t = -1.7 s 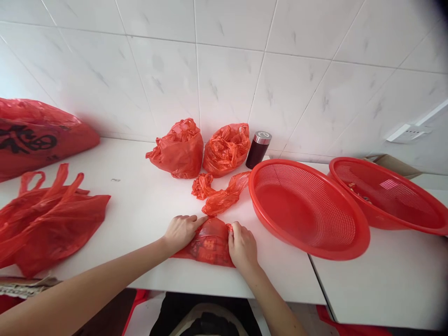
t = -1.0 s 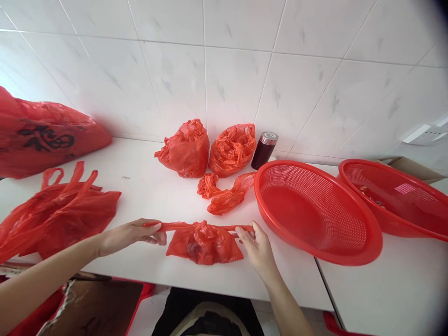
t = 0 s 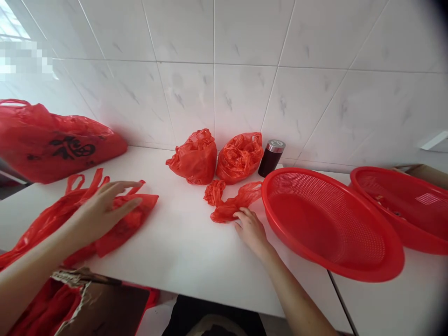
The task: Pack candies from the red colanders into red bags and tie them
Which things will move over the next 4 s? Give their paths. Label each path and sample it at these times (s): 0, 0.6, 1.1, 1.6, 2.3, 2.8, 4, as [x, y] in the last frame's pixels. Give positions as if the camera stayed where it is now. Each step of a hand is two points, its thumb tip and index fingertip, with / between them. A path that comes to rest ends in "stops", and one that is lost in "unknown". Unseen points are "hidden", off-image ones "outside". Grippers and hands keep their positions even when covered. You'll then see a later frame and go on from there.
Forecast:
red plastic candy bag: [127, 220] [143, 213] stops
red plastic candy bag: [234, 204] [239, 205] [261, 230] [222, 256] [242, 262] [255, 271] hidden
red plastic colander: [405, 205] [405, 205] [405, 205] [405, 205] [405, 205] [440, 209] [286, 219]
handful of wrapped candies: [389, 207] [389, 207] [389, 207] [389, 207] [389, 207] [389, 207] [273, 214]
left hand: [145, 200]/[143, 188] [233, 183]/[227, 193] [244, 216]/[257, 206] [187, 212]/[187, 227] [204, 231]/[213, 234] [217, 232]/[230, 236] unknown
right hand: [237, 221]/[233, 216] [281, 259]/[263, 250] [272, 246]/[254, 235] [272, 275]/[259, 239] [302, 304]/[275, 252] [414, 230]/[431, 229] [356, 285]/[354, 280]

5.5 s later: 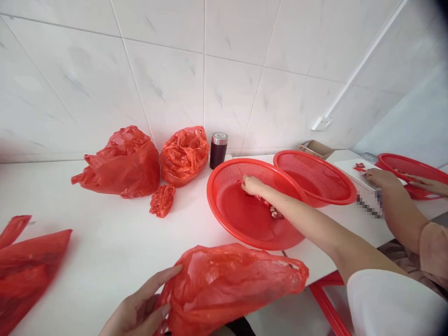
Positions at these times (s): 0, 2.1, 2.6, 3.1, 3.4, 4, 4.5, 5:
red plastic candy bag: [227, 285] [180, 276] [164, 292] [156, 301] [150, 295] [168, 257] [153, 245] [156, 247]
handful of wrapped candies: [265, 201] [193, 272] [174, 286] [156, 302] [159, 303] hidden hidden hidden
left hand: [168, 296]/[183, 263] [155, 297]/[153, 310] unknown
right hand: [240, 185]/[242, 182] [215, 255]/[200, 250] outside/[239, 319] outside [213, 306]/[227, 303] [218, 181]/[226, 177] [186, 188]/[170, 173] [194, 246]/[193, 221]

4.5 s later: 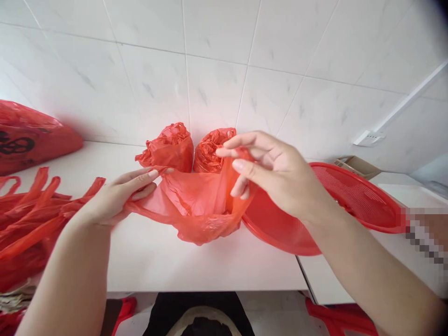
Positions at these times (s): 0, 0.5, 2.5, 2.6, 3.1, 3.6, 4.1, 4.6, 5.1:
red plastic candy bag: [196, 205] [188, 218] [195, 228] [195, 222] [192, 213] [180, 207] [190, 216] [191, 206] [177, 224]
left hand: [157, 172]/[169, 175] [148, 203]/[145, 218] unknown
right hand: [232, 163]/[221, 152] [214, 228]/[216, 207] [260, 181]/[255, 178] [266, 175]/[256, 166] [266, 158]/[257, 148] [215, 145]/[206, 125] [203, 166]/[207, 167] [202, 168]/[190, 166] [200, 181]/[211, 195]

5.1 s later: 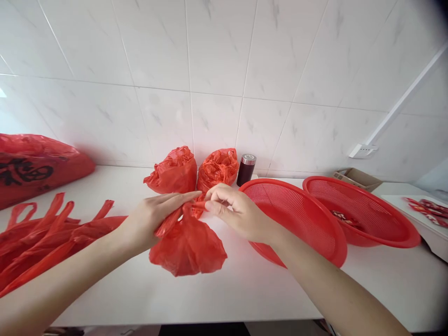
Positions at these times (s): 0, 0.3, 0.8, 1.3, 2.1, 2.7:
red plastic candy bag: [188, 245] [193, 238] [199, 249] [203, 244] [191, 248] [191, 255]
left hand: [178, 210]/[199, 199] [141, 226]/[151, 231] [197, 224]/[205, 219] [184, 231]/[194, 221] [152, 244]/[151, 250] [186, 246]/[188, 240]
right hand: [207, 203]/[217, 215] [241, 204]/[253, 213] [212, 230]/[212, 234] [223, 227]/[224, 231] [224, 226]/[229, 239] [207, 218]/[211, 222]

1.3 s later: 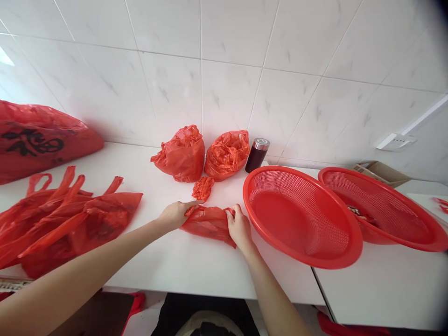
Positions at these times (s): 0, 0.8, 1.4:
red plastic candy bag: [209, 225] [197, 229] [197, 236]
left hand: [190, 211]/[200, 203] [159, 221]/[158, 226] [192, 226]/[194, 221]
right hand: [230, 211]/[230, 215] [231, 211]/[234, 223] [214, 202]/[218, 206]

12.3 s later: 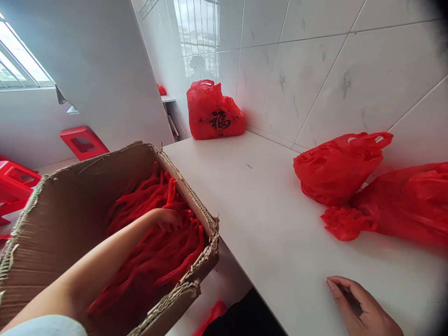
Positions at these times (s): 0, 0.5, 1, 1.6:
small crumpled red bag: [346, 222] [346, 222] [346, 222] [407, 281]
left hand: [183, 220]/[183, 220] [183, 201]/[182, 198] [261, 154]/[254, 156] [409, 281]/[430, 290]
right hand: [331, 285]/[332, 286] [330, 283]/[328, 282] [360, 284]/[341, 276] outside

